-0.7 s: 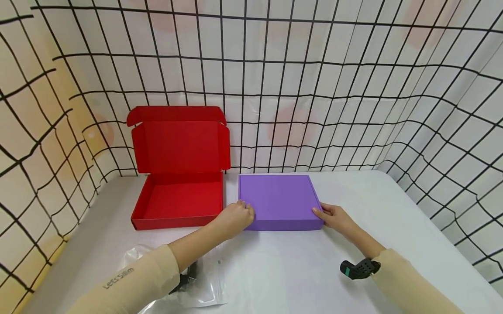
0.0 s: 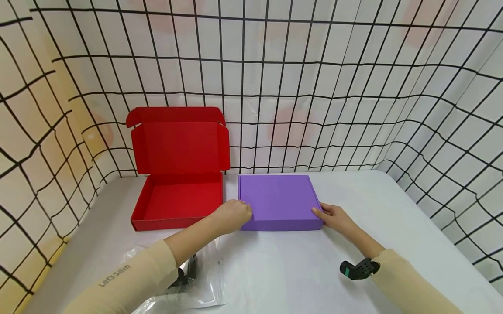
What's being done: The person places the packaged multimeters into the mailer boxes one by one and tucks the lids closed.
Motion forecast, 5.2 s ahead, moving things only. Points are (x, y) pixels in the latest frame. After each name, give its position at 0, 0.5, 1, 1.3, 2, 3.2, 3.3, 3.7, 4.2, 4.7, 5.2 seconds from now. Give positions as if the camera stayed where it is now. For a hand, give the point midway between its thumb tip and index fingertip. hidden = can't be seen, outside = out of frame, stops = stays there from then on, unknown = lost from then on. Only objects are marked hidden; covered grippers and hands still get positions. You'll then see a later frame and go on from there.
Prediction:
left hand: (247, 218) (246, 220) (248, 224) (248, 222) (249, 218) (237, 216) (234, 216) (215, 215) (210, 224) (201, 234) (202, 240)
right hand: (317, 206) (317, 206) (317, 206) (317, 206) (319, 206) (279, 181) (271, 181) (242, 184) (229, 191) (223, 198) (224, 199)

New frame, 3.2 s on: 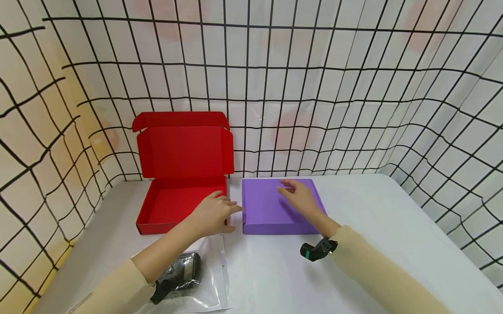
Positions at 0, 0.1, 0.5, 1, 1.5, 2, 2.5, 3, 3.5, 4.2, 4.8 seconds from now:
left hand: (242, 219) (238, 220) (220, 219) (215, 227) (206, 238) (207, 243) (203, 251) (200, 259) (194, 269) (188, 275) (188, 272)
right hand: (283, 184) (275, 185) (247, 187) (233, 195) (228, 202) stops

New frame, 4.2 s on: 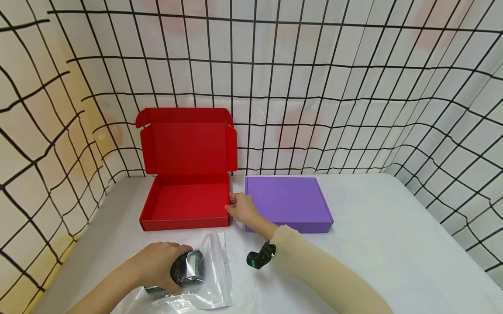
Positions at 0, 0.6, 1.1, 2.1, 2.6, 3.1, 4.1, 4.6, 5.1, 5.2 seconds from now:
black multimeter in clear bag: (174, 270) (175, 270) (175, 270) (176, 266) (168, 242) (170, 222) (179, 194) (183, 188) (186, 191) (186, 192)
left hand: (191, 272) (191, 269) (190, 269) (191, 264) (186, 242) (184, 221) (192, 193) (197, 188) (199, 191) (199, 192)

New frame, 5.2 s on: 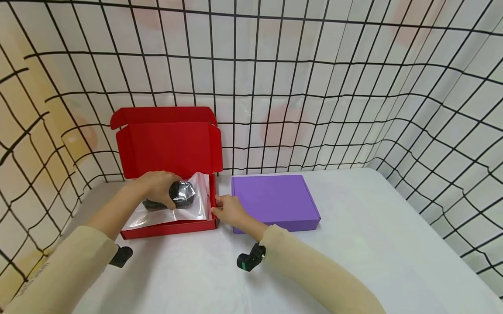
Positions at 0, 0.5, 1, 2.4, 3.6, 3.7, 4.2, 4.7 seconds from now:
left hand: (183, 195) (187, 199) (188, 202) (141, 178) (137, 164) (138, 164) (129, 165) (129, 169)
right hand: (217, 202) (217, 203) (217, 202) (217, 196) (218, 166) (217, 168) (215, 174) (218, 176)

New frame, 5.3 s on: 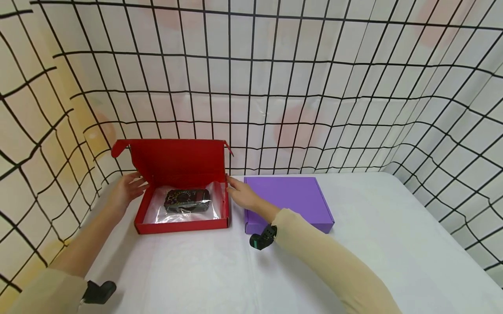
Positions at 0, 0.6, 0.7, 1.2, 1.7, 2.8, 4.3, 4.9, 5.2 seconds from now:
red mailer box: (182, 192) (182, 195) (182, 197) (182, 201) (182, 203) (183, 208) stops
left hand: (144, 173) (129, 168) (129, 170) (134, 181) (142, 195) (147, 213) (142, 226) (145, 233) (143, 239)
right hand: (230, 179) (238, 175) (238, 175) (229, 182) (228, 194) (226, 205) (230, 220) stops

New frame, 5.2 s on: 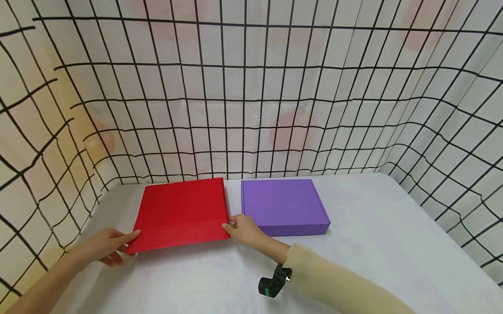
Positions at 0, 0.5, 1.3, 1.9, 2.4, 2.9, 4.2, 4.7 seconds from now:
left hand: (142, 243) (142, 241) (143, 231) (147, 216) stops
right hand: (230, 222) (230, 222) (219, 219) (222, 216) stops

